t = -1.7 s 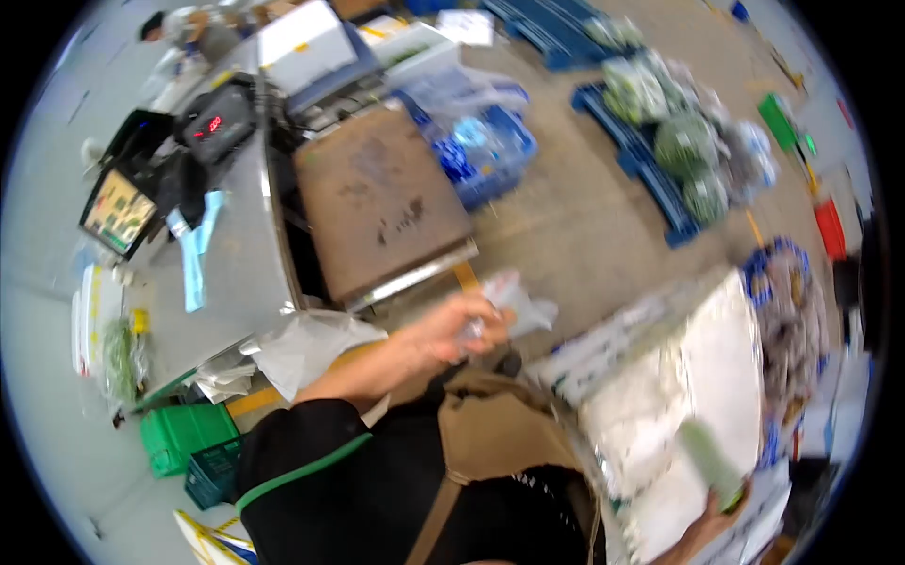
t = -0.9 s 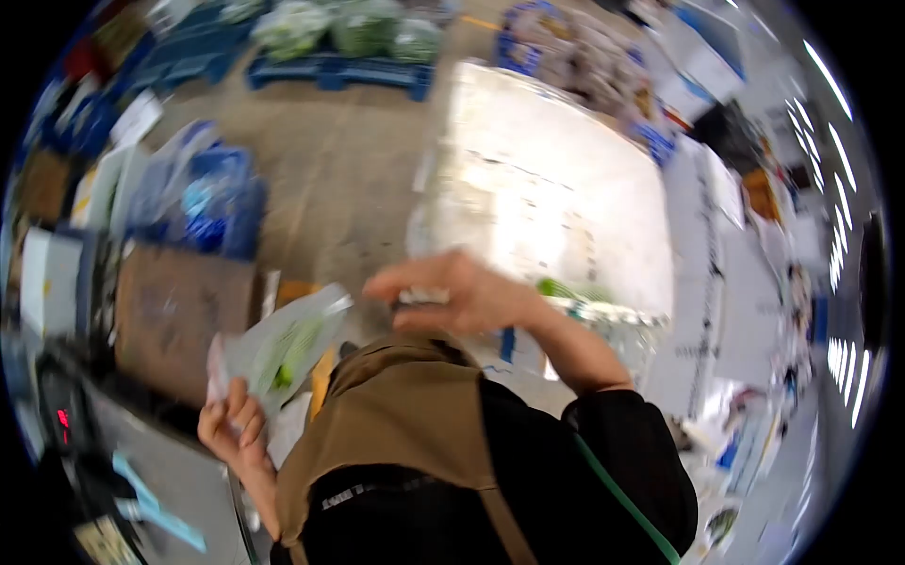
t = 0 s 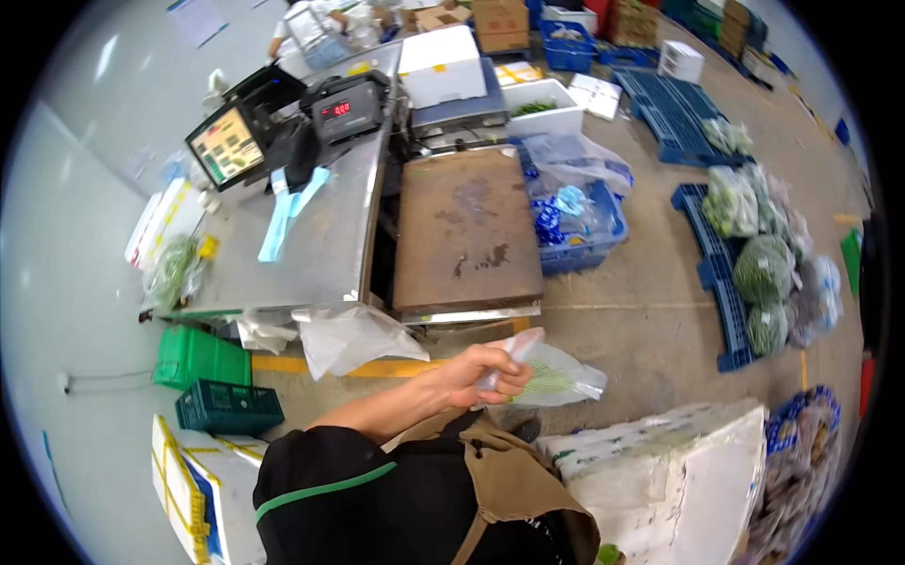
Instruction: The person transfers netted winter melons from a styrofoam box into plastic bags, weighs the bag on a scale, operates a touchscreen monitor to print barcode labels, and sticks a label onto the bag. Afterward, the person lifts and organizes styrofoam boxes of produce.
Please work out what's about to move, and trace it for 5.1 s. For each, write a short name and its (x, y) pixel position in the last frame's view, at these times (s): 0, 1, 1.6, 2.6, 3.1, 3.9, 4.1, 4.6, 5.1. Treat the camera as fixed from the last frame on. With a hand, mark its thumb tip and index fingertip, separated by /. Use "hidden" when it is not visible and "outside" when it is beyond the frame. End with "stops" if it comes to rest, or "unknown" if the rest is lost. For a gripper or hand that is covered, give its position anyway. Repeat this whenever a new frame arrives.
clear plastic bag: (549, 374) (466, 266) (454, 225) (469, 245) (469, 245) (469, 245) (469, 245) hidden hidden
netted green melon: (552, 379) (455, 249) (449, 230) (459, 241) (459, 241) (459, 241) (459, 241) hidden hidden
taped styrofoam box with green lettering: (665, 480) (665, 480) (665, 480) (665, 480) (643, 534) outside outside hidden hidden
left hand: (516, 368)/(532, 347) (417, 188)/(425, 188) (372, 164)/(394, 160) (389, 192)/(381, 176) (539, 394)/(557, 384) (401, 557)/outside outside outside outside
right hand: (588, 549)/(611, 532) (492, 316)/(509, 308) (492, 247)/(511, 224) (571, 486)/(646, 494) (555, 530)/(580, 532) outside outside outside unknown

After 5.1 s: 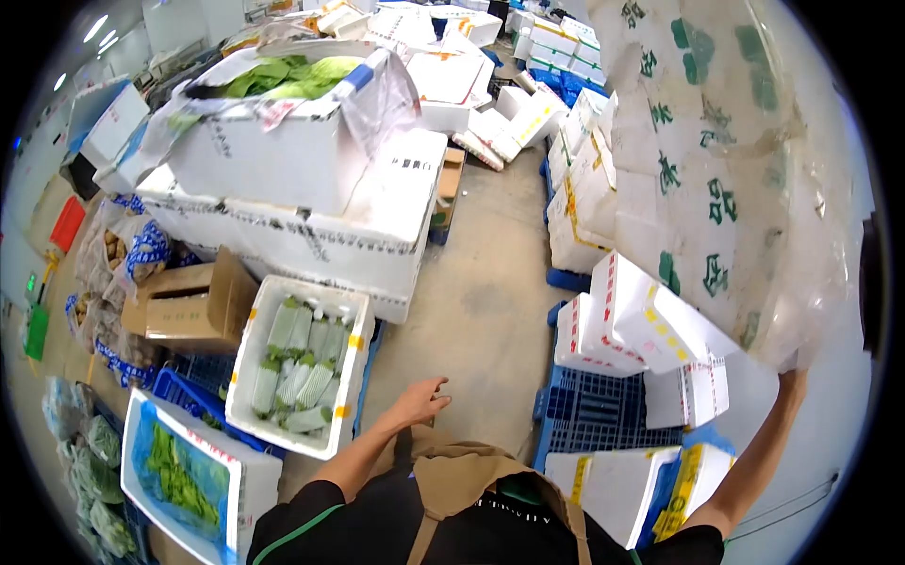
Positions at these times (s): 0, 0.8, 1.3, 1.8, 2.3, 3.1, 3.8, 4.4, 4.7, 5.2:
taped styrofoam box with green lettering: (721, 169) (601, 72) outside (416, 26) (416, 26) (416, 26) (416, 26) hidden hidden hidden
netted green melon: hidden hidden hidden hidden hidden (610, 129) (610, 129) (610, 124) (615, 109) (612, 111)
left hand: (448, 403)/(445, 385) (517, 205)/(509, 201) (509, 123)/(505, 121) (510, 115)/(508, 116) (547, 112)/(546, 114) (599, 83)/(599, 83) (604, 109)/(599, 108) (608, 105)/(604, 109) stops
right hand: (790, 342)/(797, 328) (711, 144)/(712, 137) (541, 23)/(540, 18) (541, 104)/(539, 102) (569, 126)/(569, 124) (608, 97)/(611, 101) (602, 119)/(609, 130) (609, 119)/(608, 126) (614, 104)/(613, 112) (631, 120)/(642, 119)

